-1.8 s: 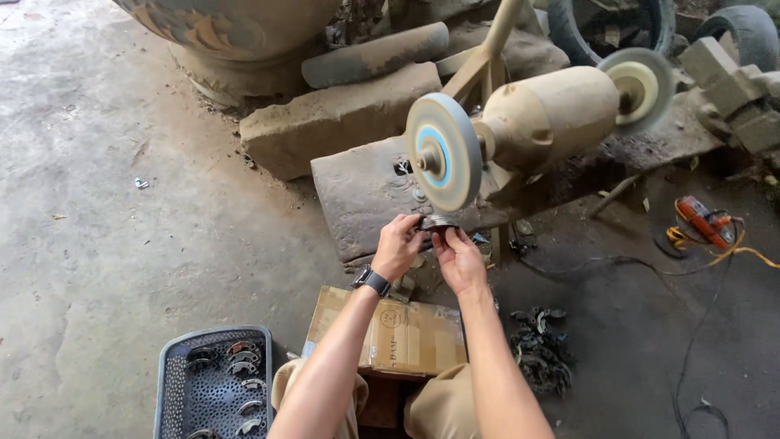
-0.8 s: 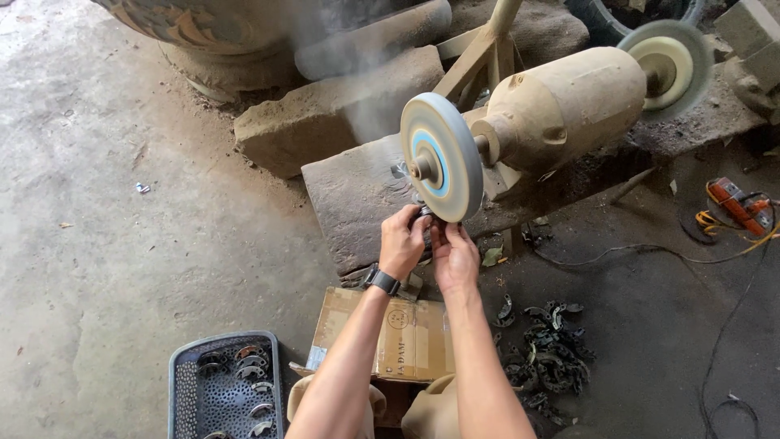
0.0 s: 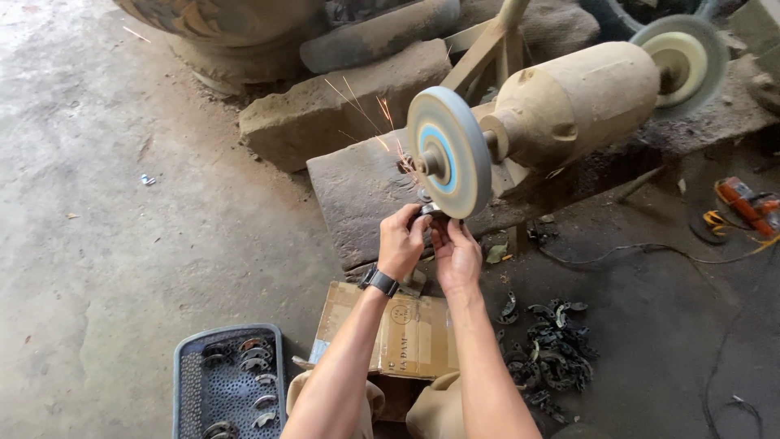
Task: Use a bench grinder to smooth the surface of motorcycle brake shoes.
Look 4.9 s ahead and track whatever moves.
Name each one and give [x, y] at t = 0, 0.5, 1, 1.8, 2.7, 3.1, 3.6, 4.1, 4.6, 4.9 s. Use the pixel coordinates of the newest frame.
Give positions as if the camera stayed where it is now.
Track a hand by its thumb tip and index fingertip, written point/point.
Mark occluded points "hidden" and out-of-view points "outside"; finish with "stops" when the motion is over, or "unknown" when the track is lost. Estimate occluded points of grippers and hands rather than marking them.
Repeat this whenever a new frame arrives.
left hand: [427, 217]/[425, 208] [426, 218]/[423, 210] [433, 222]/[430, 213] [430, 226]/[429, 217] [435, 224]/[432, 214] [407, 233]/[404, 222] [415, 227]/[415, 221] [422, 221]/[421, 214] [415, 227]/[413, 218] [419, 232]/[413, 223]
right hand: [457, 218]/[450, 209] [457, 216]/[455, 206] [463, 217]/[461, 207] [463, 218]/[459, 209] [469, 219]/[464, 212] [439, 224]/[432, 216] [442, 216]/[440, 207] [451, 217]/[449, 207] [445, 213]/[440, 209] [447, 222]/[443, 215]

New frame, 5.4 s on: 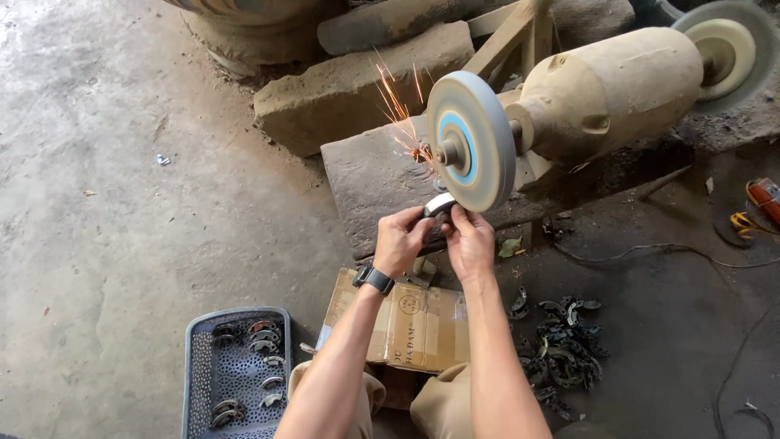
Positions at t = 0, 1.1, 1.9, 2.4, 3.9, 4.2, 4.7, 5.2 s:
curved metal brake shoe: [439, 205] [430, 210] [431, 201] [434, 203] [433, 203] [435, 204] [429, 199] [419, 200]
left hand: [431, 221]/[426, 221] [418, 227]/[414, 219] [419, 217]/[414, 212] [422, 216]/[420, 206] [419, 218]/[418, 208] [422, 218]/[420, 208] [416, 215]/[413, 203] [401, 216]/[400, 202]
right hand: [459, 206]/[455, 200] [446, 213]/[442, 209] [449, 205]/[446, 199] [455, 209]/[452, 202] [451, 209]/[443, 206] [454, 209]/[448, 203] [444, 205]/[439, 201] [435, 206]/[430, 202]

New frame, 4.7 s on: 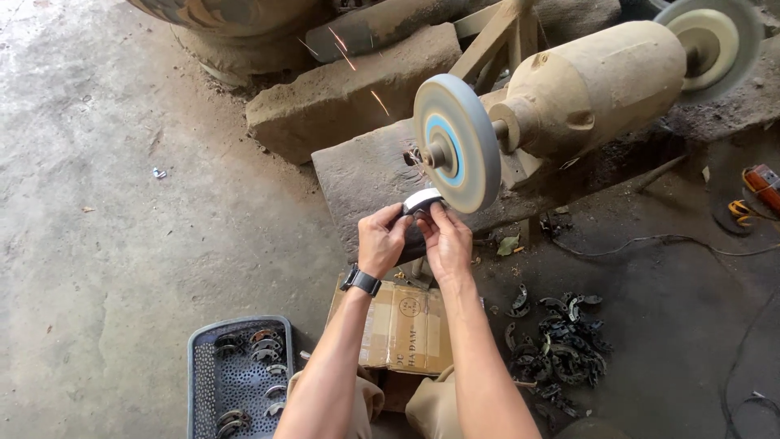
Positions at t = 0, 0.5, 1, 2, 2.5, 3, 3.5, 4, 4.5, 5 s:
curved metal brake shoe: [422, 201] [412, 203] [422, 200] [425, 202] [423, 203] [423, 204] [442, 218] [447, 214] [439, 211] [453, 211]
left hand: [409, 217]/[405, 206] [395, 219]/[393, 205] [409, 217]/[406, 209] [408, 217]/[406, 206] [413, 215]/[408, 203] [413, 218]/[410, 206] [438, 229]/[438, 219] [444, 221]/[446, 221] [419, 226]/[416, 212] [452, 220]/[449, 216]
right hand: [437, 206]/[433, 202] [429, 208]/[423, 204] [439, 205]/[436, 201] [440, 208]/[435, 203] [444, 206]/[441, 200] [444, 210]/[443, 203] [466, 216]/[462, 208] [471, 208]/[466, 202] [457, 215]/[452, 206] [483, 205]/[476, 196]

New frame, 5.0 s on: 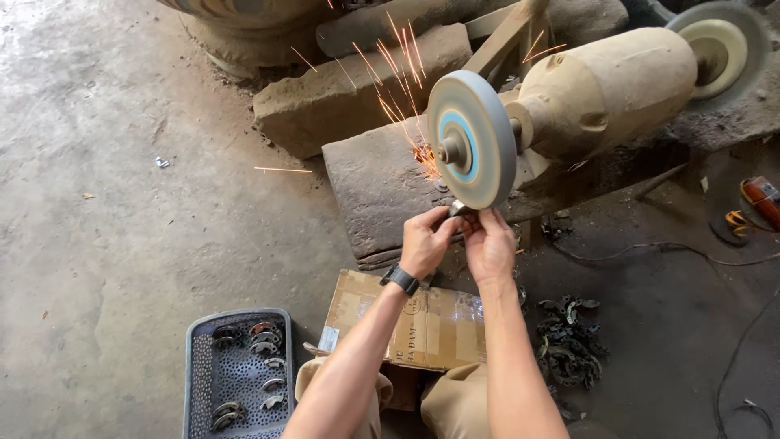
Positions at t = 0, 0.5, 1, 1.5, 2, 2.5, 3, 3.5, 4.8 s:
curved metal brake shoe: [459, 210] [470, 214] [459, 210] [469, 209] [459, 207] [453, 210] [466, 215] [445, 207] [441, 205]
left hand: [458, 218]/[456, 214] [471, 218]/[472, 216] [451, 219]/[449, 209] [466, 213]/[467, 210] [455, 223]/[459, 220] [440, 220]/[437, 209] [456, 210]/[455, 217] [440, 225]/[442, 232] [423, 218]/[423, 206]
right hand: [490, 205]/[482, 196] [503, 205]/[495, 198] [482, 211]/[476, 205] [495, 206]/[489, 198] [479, 203]/[474, 197] [470, 215]/[465, 208] [486, 217]/[478, 214] [463, 205]/[457, 200] [456, 210]/[454, 201]

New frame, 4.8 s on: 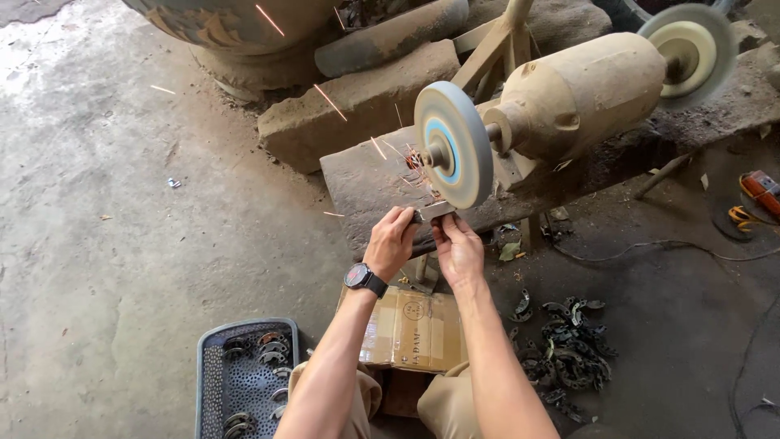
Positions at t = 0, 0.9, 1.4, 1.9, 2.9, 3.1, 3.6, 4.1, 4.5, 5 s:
curved metal brake shoe: [434, 212] [426, 204] [431, 204] [432, 207] [418, 205] [420, 207] [421, 208] [414, 202] [413, 221] [364, 277]
left hand: [416, 225]/[414, 213] [411, 221]/[409, 211] [420, 216]/[419, 209] [424, 218]/[420, 209] [407, 219]/[405, 209] [412, 220]/[408, 211] [408, 222]/[406, 212] [399, 215]/[395, 206] [401, 248]/[403, 242] [364, 309]/[368, 295]
right hand: [449, 217]/[447, 208] [439, 210]/[434, 206] [453, 209]/[450, 203] [457, 212]/[455, 205] [436, 210]/[433, 205] [440, 211]/[439, 204] [438, 214]/[434, 208] [432, 210]/[429, 203] [429, 214]/[417, 211] [386, 268]/[377, 270]

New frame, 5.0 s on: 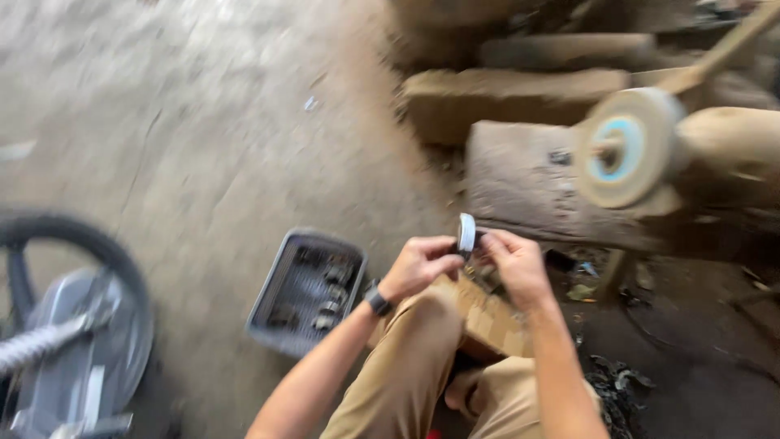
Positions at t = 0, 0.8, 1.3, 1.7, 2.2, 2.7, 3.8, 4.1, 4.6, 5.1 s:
curved metal brake shoe: [467, 235] [322, 343] [327, 345] [354, 315] hidden hidden hidden hidden hidden hidden
curved metal brake shoe: hidden hidden hidden hidden hidden [569, 438] [698, 374] [606, 286] [576, 249] [572, 247]
left hand: [457, 261]/[464, 252] [327, 345]/[321, 346] [335, 346]/[329, 349] [352, 264]/[353, 271] [621, 383]/[627, 366] [626, 379]/[627, 366] [601, 347]/[598, 331] [592, 311]/[592, 305] [564, 249]/[564, 240] [575, 241]/[574, 234]
right hand: [485, 238]/[473, 238] [413, 255]/[407, 247] [418, 252]/[413, 243] [446, 262]/[441, 255] [651, 377]/[651, 371] [569, 432]/[569, 431] [684, 380]/[704, 364] [606, 282]/[608, 283] [582, 258]/[581, 250] [585, 253]/[582, 246]

